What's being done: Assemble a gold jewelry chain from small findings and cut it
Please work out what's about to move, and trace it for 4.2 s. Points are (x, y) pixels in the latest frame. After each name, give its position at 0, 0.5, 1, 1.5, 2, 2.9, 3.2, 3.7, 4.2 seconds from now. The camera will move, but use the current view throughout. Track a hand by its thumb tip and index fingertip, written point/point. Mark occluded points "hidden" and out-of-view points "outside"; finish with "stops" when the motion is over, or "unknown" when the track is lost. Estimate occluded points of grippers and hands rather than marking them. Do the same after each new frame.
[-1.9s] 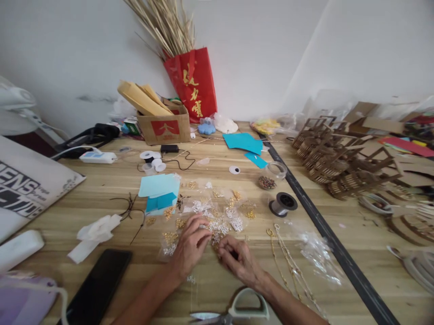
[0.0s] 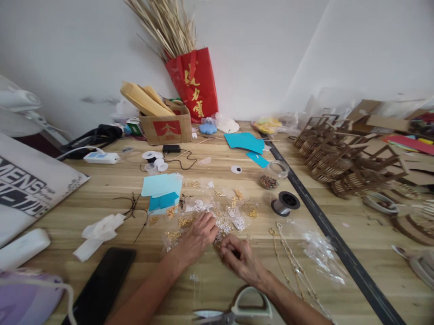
tiny jewelry bead: hidden hidden (214, 226) (214, 231) (219, 235) stops
left hand: (215, 233)/(214, 236) (215, 231)/(215, 237) (214, 227)/(214, 229) (215, 233)/(214, 233) (220, 240)/(218, 235) stops

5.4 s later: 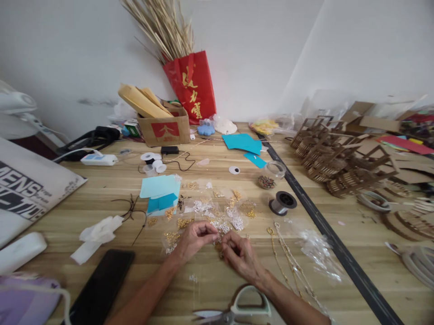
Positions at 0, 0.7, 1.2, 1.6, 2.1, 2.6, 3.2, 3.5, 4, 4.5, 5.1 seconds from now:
left hand: (221, 238)/(217, 236) (220, 238)/(217, 236) (221, 240)/(218, 237) (222, 243)/(219, 238) (221, 243)/(218, 240) (222, 244)/(219, 245) (222, 242)/(221, 246) (220, 239)/(218, 243) stops
right hand: (220, 244)/(224, 251) (222, 244)/(224, 251) (221, 244)/(223, 251) (221, 243)/(223, 249) (219, 244)/(222, 250) (219, 245)/(223, 251) (220, 244)/(222, 250) (223, 242)/(222, 247) (226, 237)/(220, 243) (220, 245)/(221, 250) (221, 244)/(223, 249)

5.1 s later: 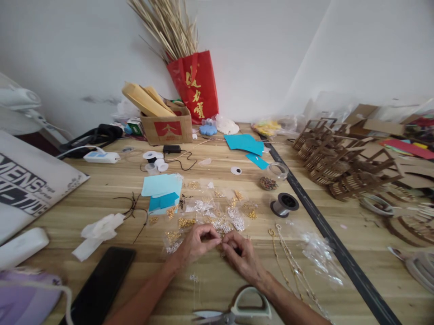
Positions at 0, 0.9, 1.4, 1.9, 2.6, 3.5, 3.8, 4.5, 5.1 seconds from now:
left hand: (221, 241)/(218, 245) (220, 237)/(218, 242) (224, 246)/(225, 251) (221, 247)/(230, 239) (220, 249)/(229, 244) (245, 321)/(236, 319) outside (226, 241)/(221, 252) (218, 232)/(226, 229)

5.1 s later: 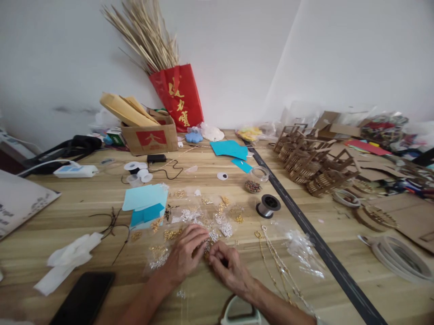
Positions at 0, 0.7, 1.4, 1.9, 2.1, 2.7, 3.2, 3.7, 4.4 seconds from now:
left hand: (205, 241)/(213, 237) (206, 244)/(211, 242) (199, 236)/(205, 237) (200, 237)/(205, 242) (199, 235)/(203, 239) (197, 235)/(203, 236) (184, 223)/(187, 221) (184, 222)/(189, 224) (186, 223)/(191, 225)

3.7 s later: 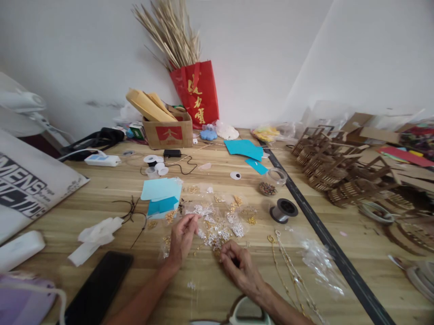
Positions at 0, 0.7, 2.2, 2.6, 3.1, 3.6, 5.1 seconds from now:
left hand: (197, 217)/(202, 219) (200, 218)/(204, 220) (210, 231)/(215, 233) (213, 232)/(215, 236) (198, 232)/(202, 237) (194, 233)/(199, 241) (204, 233)/(206, 234)

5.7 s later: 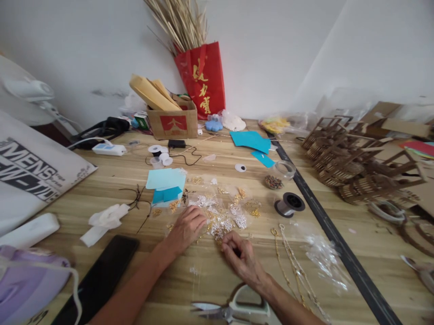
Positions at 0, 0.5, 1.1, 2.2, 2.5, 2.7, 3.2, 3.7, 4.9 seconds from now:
left hand: (205, 220)/(208, 223) (203, 218)/(204, 224) (204, 222)/(207, 225) (208, 224)/(208, 229) (211, 231)/(212, 234) (212, 233)/(212, 235) (212, 232)/(211, 237) (212, 234)/(213, 236) (210, 230)/(209, 234)

